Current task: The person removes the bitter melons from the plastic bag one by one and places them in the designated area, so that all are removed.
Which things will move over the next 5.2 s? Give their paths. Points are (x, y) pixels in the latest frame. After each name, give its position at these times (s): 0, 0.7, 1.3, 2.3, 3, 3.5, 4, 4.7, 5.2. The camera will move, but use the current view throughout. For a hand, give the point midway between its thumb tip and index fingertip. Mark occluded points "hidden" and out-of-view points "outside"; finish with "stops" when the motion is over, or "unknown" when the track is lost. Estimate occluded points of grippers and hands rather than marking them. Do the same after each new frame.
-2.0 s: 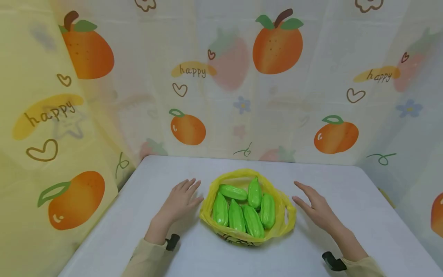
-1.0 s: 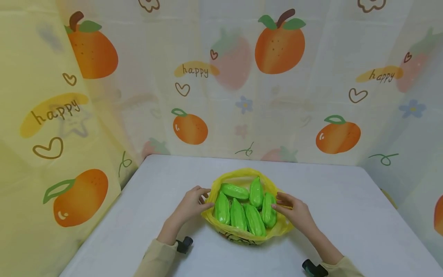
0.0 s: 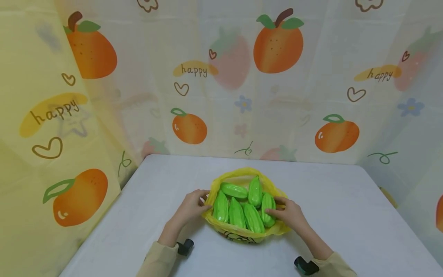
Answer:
green bitter melon: (268, 210) (267, 209) (273, 203) (288, 194) (301, 190) (304, 189) (307, 191) stops
right hand: (265, 204) (264, 204) (269, 197) (285, 190) (297, 186) (300, 185) (303, 187) stops

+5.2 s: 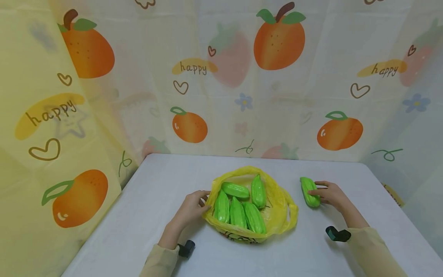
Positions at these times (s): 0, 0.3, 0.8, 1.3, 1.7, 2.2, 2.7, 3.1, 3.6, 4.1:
right hand: (307, 187) (307, 187) (307, 187) (307, 180) (291, 181) (272, 191) (259, 203) (255, 210) (251, 214) (252, 216)

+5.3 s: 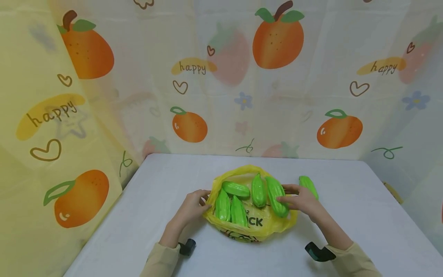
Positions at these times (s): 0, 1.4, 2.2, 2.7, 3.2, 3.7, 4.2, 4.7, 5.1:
green bitter melon: (277, 197) (308, 184) (322, 183) (327, 185) (329, 189) (328, 192) (327, 192) (327, 192) (323, 191)
right hand: (274, 192) (305, 177) (320, 178) (325, 179) (326, 183) stops

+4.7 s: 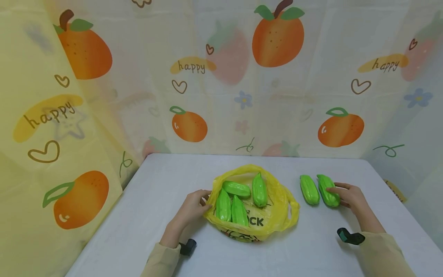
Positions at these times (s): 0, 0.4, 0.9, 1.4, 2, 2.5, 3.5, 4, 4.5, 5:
right hand: (327, 186) (327, 185) (329, 181) (321, 174) (295, 174) (276, 175) (260, 185) (256, 188) (254, 188) (254, 191)

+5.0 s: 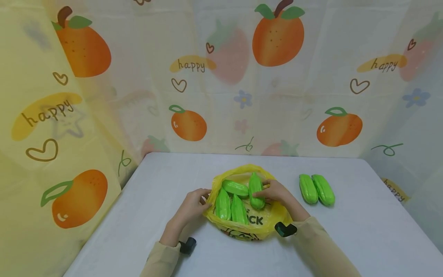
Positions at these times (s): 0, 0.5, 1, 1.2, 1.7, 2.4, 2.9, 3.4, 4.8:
green bitter melon: (256, 192) (257, 192) (263, 189) (267, 187) (282, 182) (301, 179) (311, 178) (321, 178) (341, 184)
right hand: (253, 190) (253, 191) (259, 188) (263, 186) (278, 181) (297, 177) (308, 176) (316, 176) (338, 180)

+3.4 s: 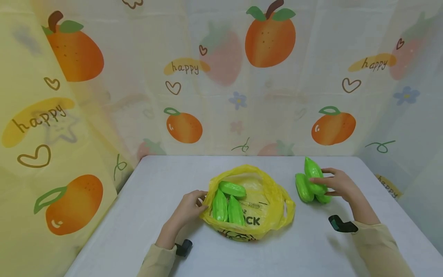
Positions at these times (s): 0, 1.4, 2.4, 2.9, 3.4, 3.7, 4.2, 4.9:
green bitter melon: (316, 177) (336, 181) (336, 188) stops
right hand: (311, 175) (333, 178) (333, 184) (332, 185) (334, 182) (334, 179) (312, 173) (273, 181)

